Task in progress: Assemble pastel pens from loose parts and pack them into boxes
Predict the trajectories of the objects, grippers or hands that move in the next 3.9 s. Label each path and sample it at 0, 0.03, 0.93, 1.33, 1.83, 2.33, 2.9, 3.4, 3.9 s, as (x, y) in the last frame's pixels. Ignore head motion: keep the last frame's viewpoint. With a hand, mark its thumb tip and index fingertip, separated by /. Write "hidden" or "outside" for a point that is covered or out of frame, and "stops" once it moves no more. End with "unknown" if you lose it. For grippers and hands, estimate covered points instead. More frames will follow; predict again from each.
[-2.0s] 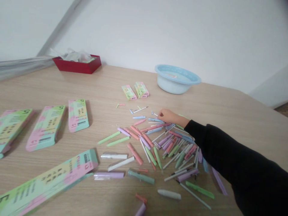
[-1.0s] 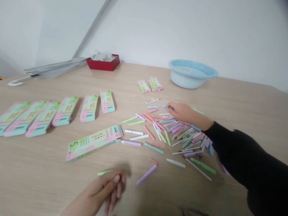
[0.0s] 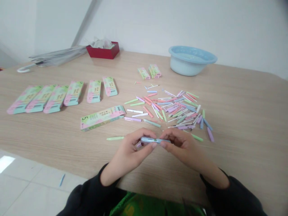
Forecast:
blue pen upper barrel with clip: (154, 140) (154, 140) (164, 139) (164, 141) (159, 141) (116, 135) (144, 139) (137, 140) (140, 141)
left hand: (155, 144)/(155, 142) (155, 143)/(155, 141) (123, 133)/(120, 124) (131, 140)/(130, 128) (154, 149)/(158, 139) (123, 140)/(122, 139) (149, 139)/(145, 147) (149, 138)/(145, 145) (156, 136)/(155, 145)
right hand: (159, 143)/(159, 143) (159, 142)/(159, 143) (166, 141)/(163, 139) (166, 143)/(161, 141) (159, 143)/(155, 140) (203, 113)/(195, 113) (184, 113)/(182, 115) (184, 117)/(182, 116) (179, 122)/(177, 122)

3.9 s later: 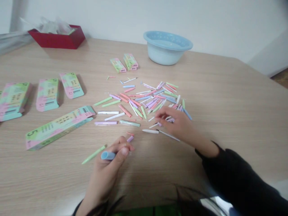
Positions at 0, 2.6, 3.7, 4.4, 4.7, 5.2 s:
blue pen upper barrel with clip: (108, 156) (84, 150) (106, 165) (114, 162) (117, 161) (118, 158)
small blue pen plunger: hidden hidden (130, 159) (139, 159) (140, 160) (142, 161)
left hand: (129, 145)/(132, 154) (99, 142)/(103, 140) (127, 160)/(131, 169) (135, 158)/(139, 172) (136, 157)/(139, 174) (137, 156)/(139, 178)
right hand: (157, 121)/(155, 121) (142, 91)/(142, 94) (139, 150)/(135, 161) (150, 152)/(145, 166) (150, 153)/(146, 166) (153, 156)/(147, 165)

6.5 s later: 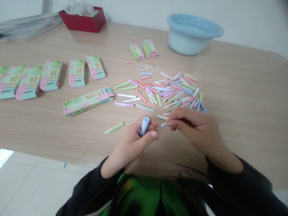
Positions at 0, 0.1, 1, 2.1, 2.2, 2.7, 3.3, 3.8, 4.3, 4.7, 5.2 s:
blue pen upper barrel with clip: (144, 127) (151, 128) (153, 121) (147, 116) (153, 115) (152, 120) (132, 117) (135, 116) (135, 121) (133, 119) (152, 128)
white ink refill: hidden hidden hidden hidden hidden hidden hidden hidden (166, 109) (161, 109) (187, 115)
left hand: (161, 131)/(156, 130) (161, 133)/(158, 133) (157, 126)/(164, 129) (151, 112)/(160, 122) (155, 118)/(161, 129) (152, 123)/(155, 131) (135, 118)/(139, 127) (137, 118)/(138, 128) (147, 123)/(147, 124) (143, 118)/(145, 128) (157, 131)/(158, 135)
right hand: (167, 122)/(167, 128) (174, 114)/(173, 118) (172, 126)/(160, 122) (159, 130)/(162, 106) (163, 123)/(166, 99) (167, 122)/(167, 119) (177, 110)/(171, 111) (167, 111)/(165, 114) (166, 110)/(163, 114) (172, 110)/(176, 103) (190, 111)/(178, 120)

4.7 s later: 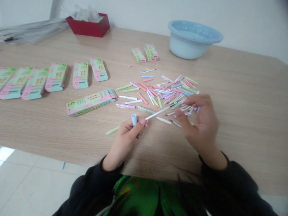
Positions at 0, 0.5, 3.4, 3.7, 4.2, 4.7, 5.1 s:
blue pen upper barrel with clip: (135, 121) (152, 130) hidden (131, 125) (132, 132) (134, 137) (136, 138)
white ink refill: (162, 111) (187, 117) hidden (136, 121) (144, 124) (148, 130) (150, 131)
small metal pen spring: hidden hidden hidden (156, 102) (152, 119) (154, 122) (155, 124)
left hand: (145, 120)/(146, 130) (157, 132)/(158, 136) unknown
right hand: (173, 112)/(176, 105) (190, 113)/(178, 122) (161, 94)/(161, 95) (156, 100)/(159, 103) (156, 117)/(155, 120) (159, 120)/(156, 124) (160, 123)/(156, 128)

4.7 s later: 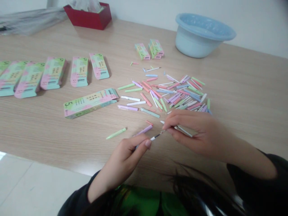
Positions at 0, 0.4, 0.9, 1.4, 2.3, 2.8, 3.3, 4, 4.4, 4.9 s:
blue pen upper barrel with clip: (139, 146) (141, 147) hidden hidden hidden (164, 153) (164, 151) (156, 153) (159, 148) (156, 153)
white ink refill: (154, 138) (156, 139) (157, 137) (156, 134) (172, 145) hidden hidden hidden hidden hidden
blue tapered pen lower barrel: (210, 112) (210, 112) (209, 112) (209, 112) (199, 137) (187, 147) (187, 141) (184, 144) (181, 144) (184, 141)
left hand: (149, 141)/(145, 156) (152, 142)/(147, 157) (155, 139)/(147, 155) (157, 136)/(149, 151) (170, 147)/(167, 161) (171, 160)/(176, 156) (169, 154)/(167, 154) (164, 141)/(165, 158) (162, 142)/(162, 159) (158, 135)/(165, 149)
right hand: (169, 130)/(165, 134) (169, 134)/(165, 139) (190, 124)/(184, 115) (210, 113)/(209, 115) (191, 139)/(191, 136) (179, 148)/(178, 146) (176, 145)/(180, 142) (174, 146)/(179, 142) (172, 144)/(175, 144) (176, 143)/(180, 142)

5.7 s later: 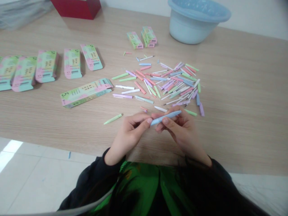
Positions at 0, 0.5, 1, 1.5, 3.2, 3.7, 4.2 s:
blue pen upper barrel with clip: (154, 122) (152, 121) (146, 125) (151, 124) hidden hidden hidden
blue tapered pen lower barrel: (171, 115) (181, 114) (174, 115) (168, 113) hidden hidden hidden
pastel cardboard pen box: (86, 92) (86, 92) (86, 92) (86, 92) (77, 115) (87, 124) (99, 131)
left hand: (154, 119)/(153, 129) (153, 123)/(148, 131) (155, 124)/(155, 137) (154, 126)/(158, 131) (58, 141)/(104, 115) (62, 138)/(114, 115) (97, 126)/(128, 119)
right hand: (162, 119)/(167, 118) (172, 116)/(176, 114) (167, 118)/(170, 117) (160, 118)/(162, 116) unknown

